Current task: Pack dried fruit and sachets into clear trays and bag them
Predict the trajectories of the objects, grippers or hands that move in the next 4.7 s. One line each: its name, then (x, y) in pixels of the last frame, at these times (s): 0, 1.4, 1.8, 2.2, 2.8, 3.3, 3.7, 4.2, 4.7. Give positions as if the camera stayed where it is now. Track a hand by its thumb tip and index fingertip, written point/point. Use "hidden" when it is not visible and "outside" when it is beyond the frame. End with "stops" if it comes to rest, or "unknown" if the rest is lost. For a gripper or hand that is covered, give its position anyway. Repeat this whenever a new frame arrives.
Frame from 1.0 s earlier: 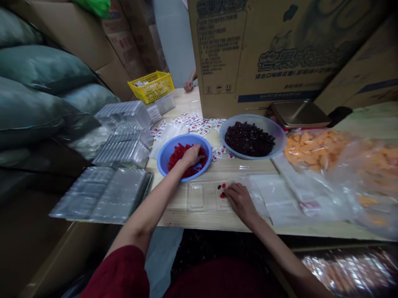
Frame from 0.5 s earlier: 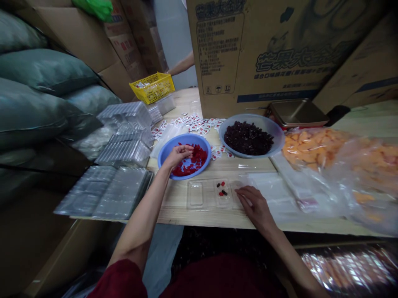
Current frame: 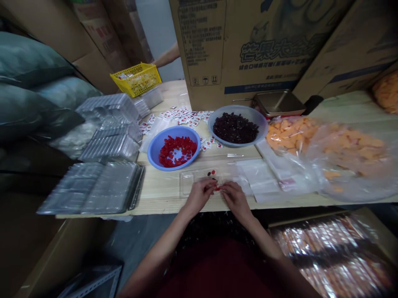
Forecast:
small white and red sachet: hidden hidden hidden hidden hidden (210, 172) (200, 187) (205, 183) (205, 183)
left hand: (215, 186)/(218, 183) (181, 153)/(179, 154) (197, 145)/(199, 144) (212, 153)/(214, 150) (197, 176)/(204, 173) (208, 174)/(208, 172) (197, 183)/(200, 184) (206, 182)/(207, 179) (215, 171)/(217, 170)
right hand: (222, 191)/(218, 189) (220, 188)/(216, 185) (242, 177)/(238, 174) (221, 154)/(217, 148) (220, 153)/(216, 155) (214, 175)/(214, 174) (222, 193)/(219, 191) (251, 192)/(246, 187) (297, 186)/(296, 187)

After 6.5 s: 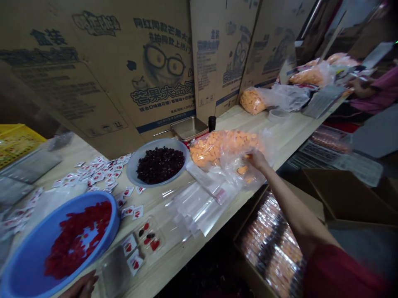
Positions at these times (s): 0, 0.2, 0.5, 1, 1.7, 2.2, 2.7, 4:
orange dried mango slices: (248, 156) (257, 166) (134, 265) outside outside outside outside outside
right hand: (248, 158)/(248, 157) (251, 167)/(252, 164) (174, 233)/(174, 222) (111, 267)/(118, 253) (93, 293)/(100, 279) (112, 279)/(113, 277) (107, 290)/outside unknown

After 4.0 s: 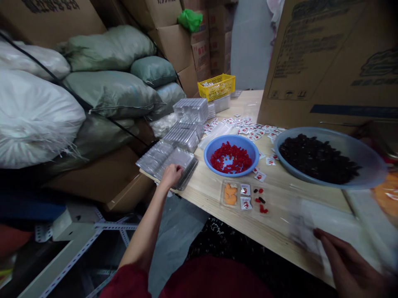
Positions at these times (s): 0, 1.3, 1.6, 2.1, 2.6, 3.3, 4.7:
clear compartment tray: (245, 197) (245, 197) (245, 197) (245, 197) (245, 197) (245, 197) (249, 209)
small white and red sachet: (245, 190) (245, 190) (245, 190) (245, 190) (245, 190) (245, 190) (249, 202)
small white and red sachet: (246, 204) (246, 204) (246, 204) (246, 204) (246, 204) (246, 204) (253, 219)
orange dried mango slices: (230, 195) (230, 195) (230, 195) (230, 195) (230, 195) (230, 195) (261, 215)
clear plastic tray lid: (178, 164) (246, 194) (243, 196) (237, 201) (234, 202) (245, 201) (250, 209)
left hand: (182, 170)/(183, 174) (227, 184)/(223, 179) (223, 186)/(222, 180) (215, 192)/(220, 183) (218, 201)/(216, 187) (232, 200)/(233, 186) (239, 214)/(239, 205)

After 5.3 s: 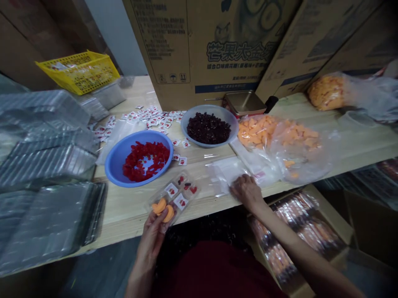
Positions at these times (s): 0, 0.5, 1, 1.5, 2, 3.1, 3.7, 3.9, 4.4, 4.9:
clear compartment tray: (175, 197) (165, 203) (161, 201) (169, 196) (205, 197) (215, 205) (239, 208) (251, 204) (267, 190) (290, 204)
red dried fruit pieces: (193, 190) (192, 190) (191, 190) (201, 182) (218, 182) (228, 193) (241, 188) (247, 187) (250, 179) (252, 181)
small white and red sachet: (171, 191) (166, 194) (164, 193) (173, 186) (199, 185) (211, 190) (229, 190) (235, 185) (247, 174) (255, 187)
small white and red sachet: (181, 202) (174, 206) (171, 205) (180, 200) (210, 201) (218, 208) (237, 200) (244, 197) (260, 190) (276, 201)
orange dried mango slices: (163, 210) (161, 210) (161, 209) (170, 202) (189, 198) (199, 198) (214, 201) (218, 195) (229, 189) (233, 196)
clear plastic tray lid: (175, 197) (176, 195) (175, 194) (185, 186) (200, 185) (212, 190) (221, 192) (226, 184) (232, 182) (233, 185)
clear plastic bag: (227, 176) (227, 176) (228, 177) (229, 178) (232, 180) (226, 182) (231, 184) (232, 182) (234, 182) (237, 187)
left hand: (168, 210)/(167, 202) (169, 209)/(167, 201) (168, 208)/(166, 199) (178, 201)/(175, 192) (195, 196)/(190, 188) (205, 199)/(202, 191) (218, 198)/(211, 191) (222, 195)/(217, 188) (222, 203)/(219, 193) (221, 208)/(224, 205)
right hand: (233, 186)/(238, 182) (227, 181)/(225, 182) (228, 171)/(228, 175) (219, 178)/(228, 181) (229, 179)/(230, 183) (224, 168)/(223, 172) (227, 182)/(225, 185) (221, 186)/(219, 190) (214, 199)/(213, 205) (224, 215)/(215, 198)

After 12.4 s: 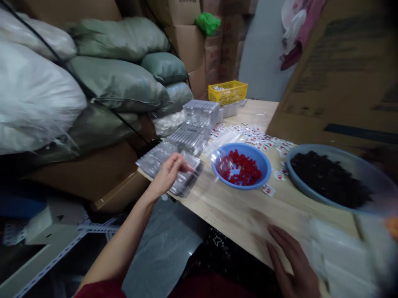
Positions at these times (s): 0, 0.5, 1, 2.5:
clear compartment tray: (202, 163) (252, 223) (257, 217) (257, 217)
left hand: (184, 161)/(186, 166) (252, 202)/(252, 206) (239, 177)/(241, 177) (281, 216)/(281, 220)
right hand: (272, 251)/(269, 231) (252, 244)/(248, 224) (323, 186)/(315, 182) (295, 214)/(294, 216)

